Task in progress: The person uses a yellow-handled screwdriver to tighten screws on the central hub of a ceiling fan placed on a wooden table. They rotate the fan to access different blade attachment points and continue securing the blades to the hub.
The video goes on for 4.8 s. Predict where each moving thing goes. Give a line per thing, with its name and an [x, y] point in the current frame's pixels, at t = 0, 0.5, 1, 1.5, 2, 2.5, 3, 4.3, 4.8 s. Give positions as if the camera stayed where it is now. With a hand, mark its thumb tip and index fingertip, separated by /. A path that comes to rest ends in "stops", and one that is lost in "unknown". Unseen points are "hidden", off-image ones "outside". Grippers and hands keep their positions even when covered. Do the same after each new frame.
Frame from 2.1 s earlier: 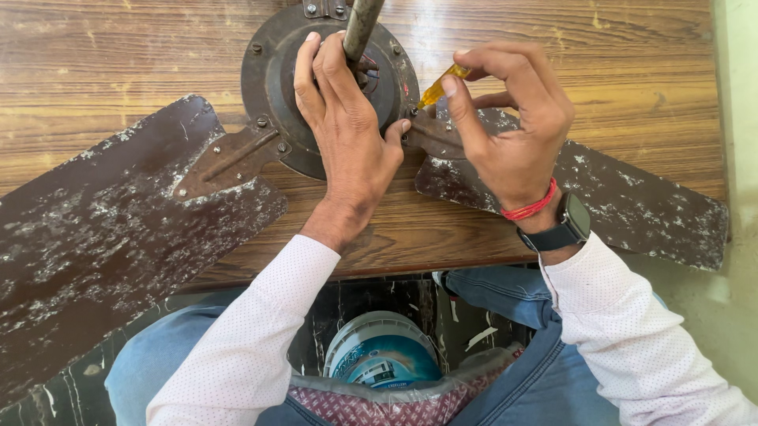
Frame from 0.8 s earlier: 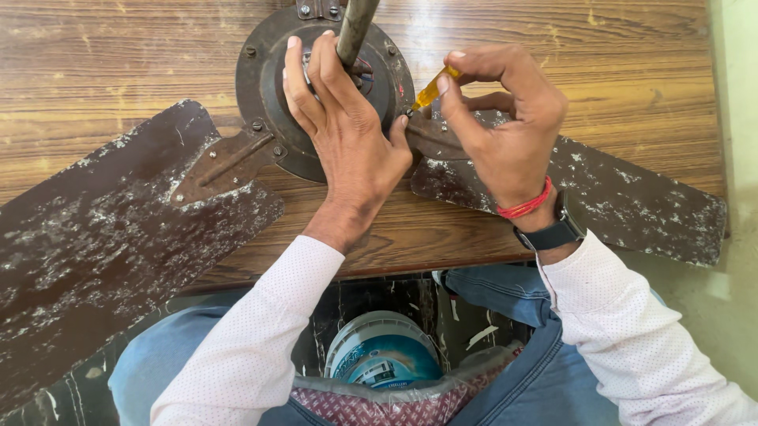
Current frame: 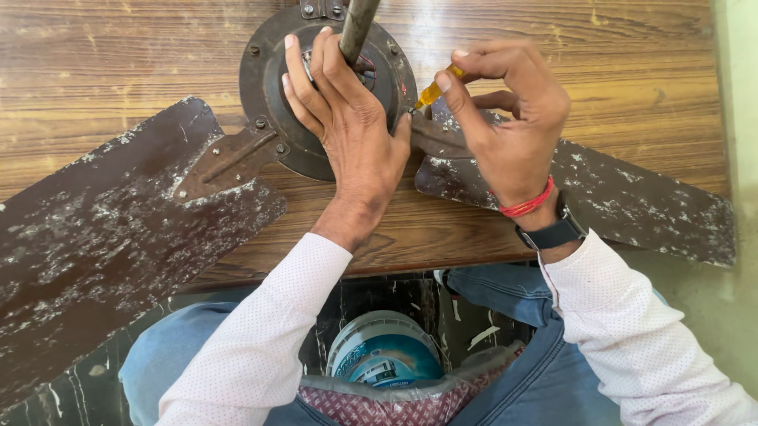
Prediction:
right hand: [442, 75]/[458, 70] [449, 75]/[460, 59] [451, 71]/[460, 54] [457, 73]/[464, 53] [458, 74]/[464, 59] [454, 75]/[464, 61] [453, 77]/[463, 55] [458, 74]/[464, 52] [454, 74]/[462, 57]

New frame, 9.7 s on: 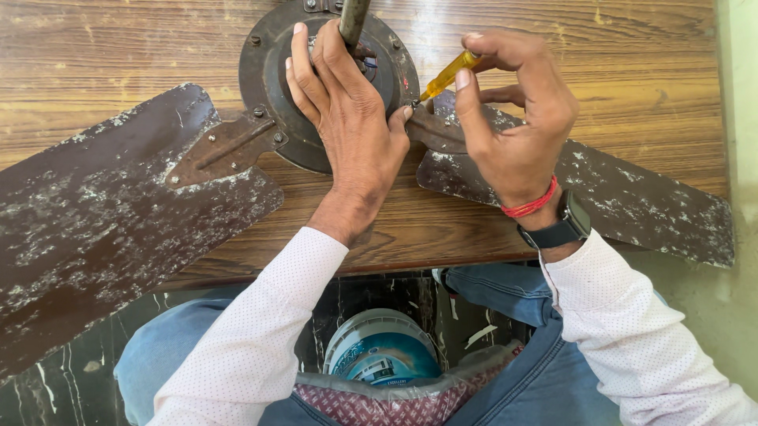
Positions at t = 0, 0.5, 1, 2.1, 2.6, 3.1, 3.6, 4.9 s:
yellow-handled screwdriver: [447, 76] [445, 76] [445, 77] [444, 76] [446, 78] [449, 81] [504, 52] [490, 65]
brown fan blade with chipped paint: [584, 189] [584, 189] [584, 189] [584, 189] [584, 189] [584, 189] [584, 189] [624, 141]
small metal screw: [416, 103] [414, 102] [415, 103] [414, 103] [415, 105] [427, 92] hidden hidden
left hand: [405, 104]/[337, 26] [404, 105]/[336, 25] [405, 105]/[335, 25] [405, 105]/[335, 24] [405, 103]/[336, 24] [405, 103]/[336, 23] [405, 104]/[339, 24] [379, 85]/[286, 10]
right hand: [462, 68]/[473, 47] [458, 70]/[472, 47] [460, 69]/[470, 49] [455, 71]/[469, 47] [458, 73]/[468, 49] [464, 69]/[470, 48] [504, 53]/[494, 52] [466, 55]/[467, 45]

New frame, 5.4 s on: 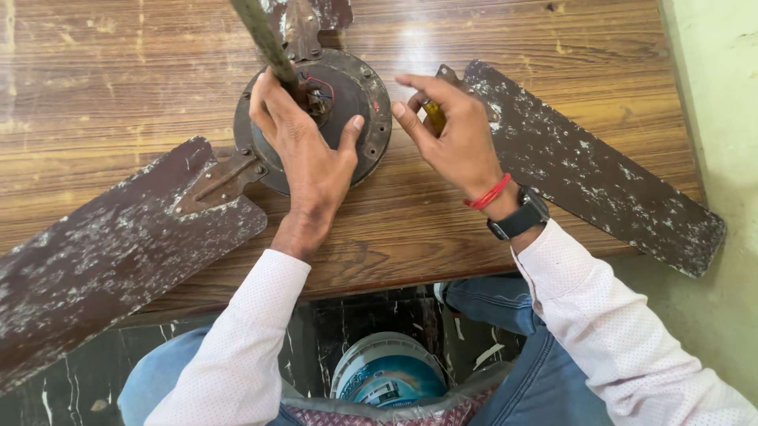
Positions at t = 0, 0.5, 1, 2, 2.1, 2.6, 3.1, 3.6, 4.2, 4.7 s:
yellow-handled screwdriver: [434, 115] [428, 115] [396, 125] [394, 107] [395, 107] [397, 106] [396, 102] [393, 99] [407, 151] [400, 193]
brown ceiling fan with downrod: [313, 121] [326, 120] [325, 126] [320, 126] [322, 126] [327, 129] [337, 126] [329, 127] [323, 124] [325, 118]
left hand: [359, 121]/[269, 66] [377, 146]/[338, 70] [363, 164]/[343, 77] [267, 160]/[257, 125] [278, 140]/[279, 91] [254, 181]/[273, 114] [277, 208]/[265, 184] [358, 124]/[313, 47] [365, 121]/[332, 66] [351, 120]/[314, 78]
right hand: [396, 110]/[397, 79] [389, 104]/[406, 29] [358, 114]/[357, 64] [347, 91]/[348, 79] [350, 90]/[348, 73] [350, 90]/[347, 65] [350, 84]/[347, 59] [347, 88]/[343, 46] [371, 158]/[367, 168] [416, 210]/[380, 201]

